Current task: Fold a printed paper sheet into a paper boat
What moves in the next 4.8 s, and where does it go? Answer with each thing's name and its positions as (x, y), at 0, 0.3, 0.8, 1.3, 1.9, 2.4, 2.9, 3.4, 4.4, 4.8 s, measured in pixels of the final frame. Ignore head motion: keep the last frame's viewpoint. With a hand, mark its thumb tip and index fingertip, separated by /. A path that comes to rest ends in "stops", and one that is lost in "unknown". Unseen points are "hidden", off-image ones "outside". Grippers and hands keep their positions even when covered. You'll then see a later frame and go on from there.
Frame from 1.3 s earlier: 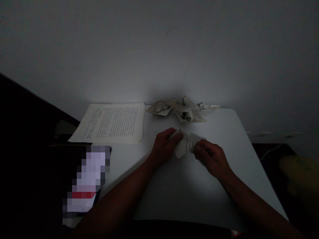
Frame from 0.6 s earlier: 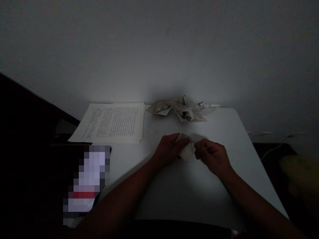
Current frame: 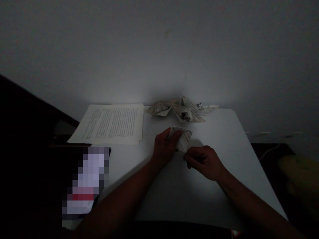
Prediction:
folded printed paper boat: (181, 140) (188, 143) (188, 138) (189, 140) (192, 142) (193, 141) (194, 137) (194, 136) (191, 141) (190, 145)
left hand: (182, 133)/(178, 140) (187, 136)/(185, 142) (192, 144)/(184, 151) (182, 132)/(178, 141) (185, 132)/(183, 137) (186, 132)/(184, 137) (190, 140)/(184, 154) (189, 139)/(183, 154) (186, 137)/(184, 149) (186, 136)/(189, 141)
right hand: (185, 157)/(188, 163) (186, 154)/(191, 163) (190, 149)/(196, 158) (189, 152)/(200, 160) (186, 151)/(195, 162) (188, 151)/(193, 163) (191, 147)/(200, 163) (190, 148)/(200, 166) (196, 138)/(191, 142) (194, 141)/(189, 141)

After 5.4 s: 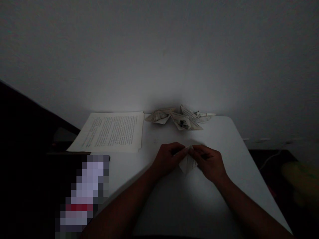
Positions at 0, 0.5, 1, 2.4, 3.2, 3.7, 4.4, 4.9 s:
folded printed paper boat: (188, 161) (188, 162) (191, 154) (209, 156) (202, 164) (201, 161) (193, 147) (193, 148)
left hand: (188, 151)/(188, 155) (187, 149)/(184, 154) (179, 143)/(178, 147) (191, 170)/(187, 174) (201, 167)/(195, 159) (196, 159)/(192, 164) (191, 151)/(183, 159) (190, 151)/(179, 159)
right hand: (189, 152)/(186, 152) (192, 152)/(192, 157) (205, 143)/(202, 145) (233, 138)/(230, 142) (221, 139)/(216, 144) (209, 143)/(207, 140) (191, 152)/(195, 158) (192, 153)/(195, 159)

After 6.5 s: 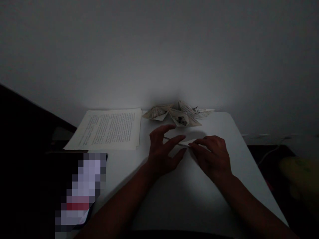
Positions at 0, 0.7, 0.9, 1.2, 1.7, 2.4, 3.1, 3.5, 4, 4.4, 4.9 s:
folded printed paper boat: (186, 145) (186, 148) (186, 148) (184, 149) (187, 151) (188, 149) (188, 153) (195, 162) (190, 161) (182, 151) (192, 141)
left hand: (183, 148)/(183, 137) (185, 149)/(185, 148) (185, 149)/(184, 149) (186, 152)/(179, 152) (185, 153)/(184, 152) (183, 149)/(180, 149) (187, 150)/(185, 152) (191, 154)/(184, 160) (181, 143)/(177, 152) (175, 138)/(172, 149) (188, 149)/(183, 161)
right hand: (194, 149)/(191, 146) (190, 151)/(187, 150) (191, 151)/(188, 149) (190, 152)/(189, 151) (191, 152)/(193, 153) (197, 148)/(197, 148) (196, 145)/(197, 144) (189, 149)/(189, 149) (186, 151)/(186, 155) (186, 150)/(187, 155) (193, 146)/(190, 146)

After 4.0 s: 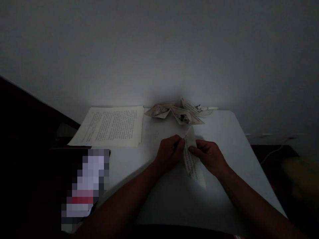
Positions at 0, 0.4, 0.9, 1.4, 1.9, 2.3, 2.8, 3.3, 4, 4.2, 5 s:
folded printed paper boat: (192, 158) (184, 148) (194, 138) (200, 145) (195, 138) (196, 134) (178, 117) (197, 140) (189, 160) (188, 162) (191, 165)
left hand: (184, 140)/(179, 150) (177, 135)/(175, 146) (190, 147)/(185, 158) (196, 153)/(187, 164) (191, 147)/(181, 157) (193, 147)/(189, 159) (177, 134)/(173, 146) (193, 153)/(182, 162) (192, 148)/(180, 156) (189, 145)/(185, 154) (192, 147)/(188, 155)
right hand: (189, 149)/(189, 152) (189, 147)/(189, 153) (196, 144)/(193, 143) (199, 146)/(195, 146) (195, 145)/(194, 150) (187, 155)/(190, 159) (191, 150)/(190, 159) (199, 142)/(194, 142) (191, 147)/(191, 145) (190, 147)/(191, 148) (197, 143)/(196, 142)

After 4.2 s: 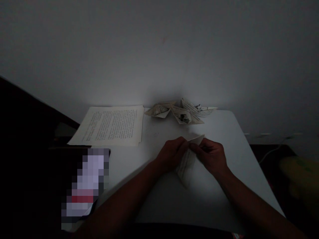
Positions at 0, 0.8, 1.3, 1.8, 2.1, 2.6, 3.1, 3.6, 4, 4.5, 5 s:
folded printed paper boat: (187, 161) (190, 164) (188, 163) (189, 164) (192, 166) (192, 165) (197, 163) (192, 158) (193, 148) (191, 146) (193, 143)
right hand: (190, 147)/(190, 148) (196, 142)/(195, 141) (200, 137)/(194, 137) (199, 141)/(196, 138) (199, 140)/(194, 140) (192, 144)/(201, 153) (190, 148)/(194, 154) (188, 150)/(196, 154) (194, 144)/(200, 151) unknown

